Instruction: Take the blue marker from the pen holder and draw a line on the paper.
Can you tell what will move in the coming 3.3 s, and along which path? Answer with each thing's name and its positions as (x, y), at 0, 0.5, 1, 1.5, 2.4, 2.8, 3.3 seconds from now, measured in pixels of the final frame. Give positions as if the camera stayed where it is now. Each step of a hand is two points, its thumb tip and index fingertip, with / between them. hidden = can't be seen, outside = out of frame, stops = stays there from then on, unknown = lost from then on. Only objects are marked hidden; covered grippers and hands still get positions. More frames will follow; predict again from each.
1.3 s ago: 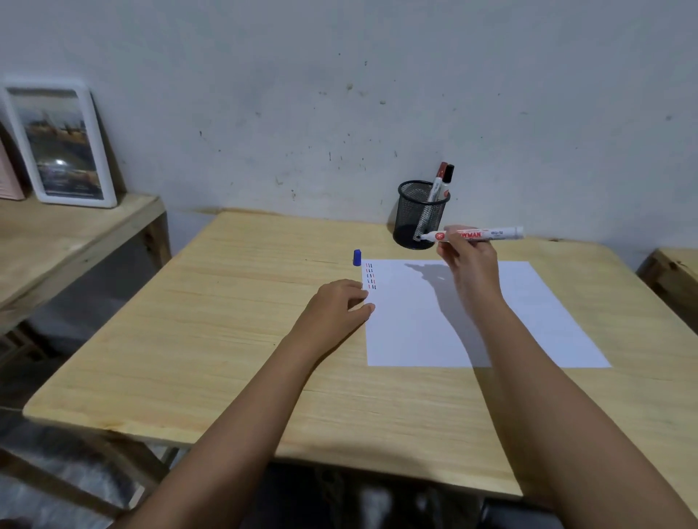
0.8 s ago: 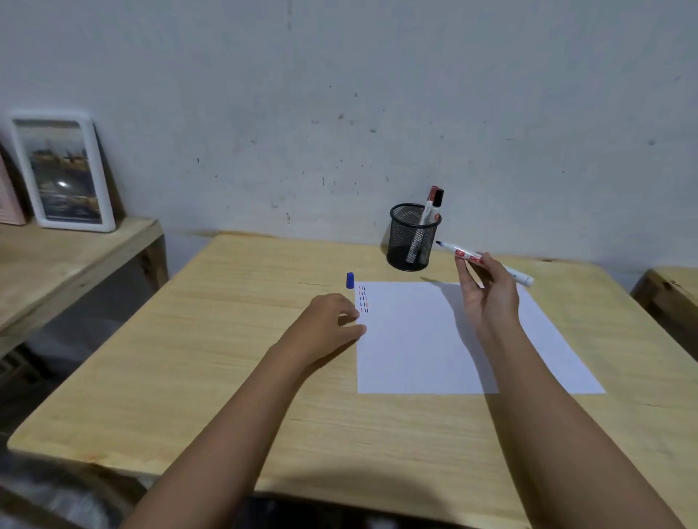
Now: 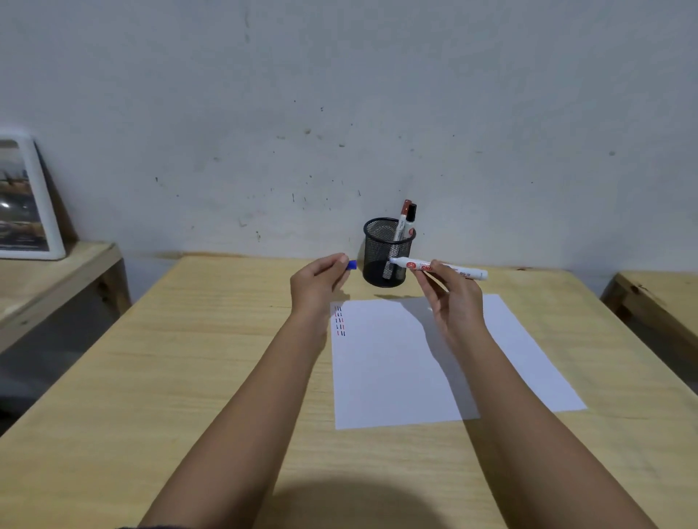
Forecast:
blue marker with white barrel: (438, 268) (447, 260) (446, 261) (414, 287) (412, 209) (407, 230) (409, 240)
blue marker cap: (350, 265) (383, 254) (395, 257) (384, 256) (429, 180) (416, 201) (419, 212)
left hand: (348, 260)/(349, 257) (376, 253)/(376, 249) (393, 251)/(395, 249) (388, 244)/(385, 239) (407, 257)/(381, 236) stops
right hand: (427, 264)/(429, 266) (436, 256)/(438, 256) (433, 257)/(433, 260) (416, 298)/(417, 287) (413, 199)/(414, 207) (406, 223)/(412, 221) (408, 232)/(416, 228)

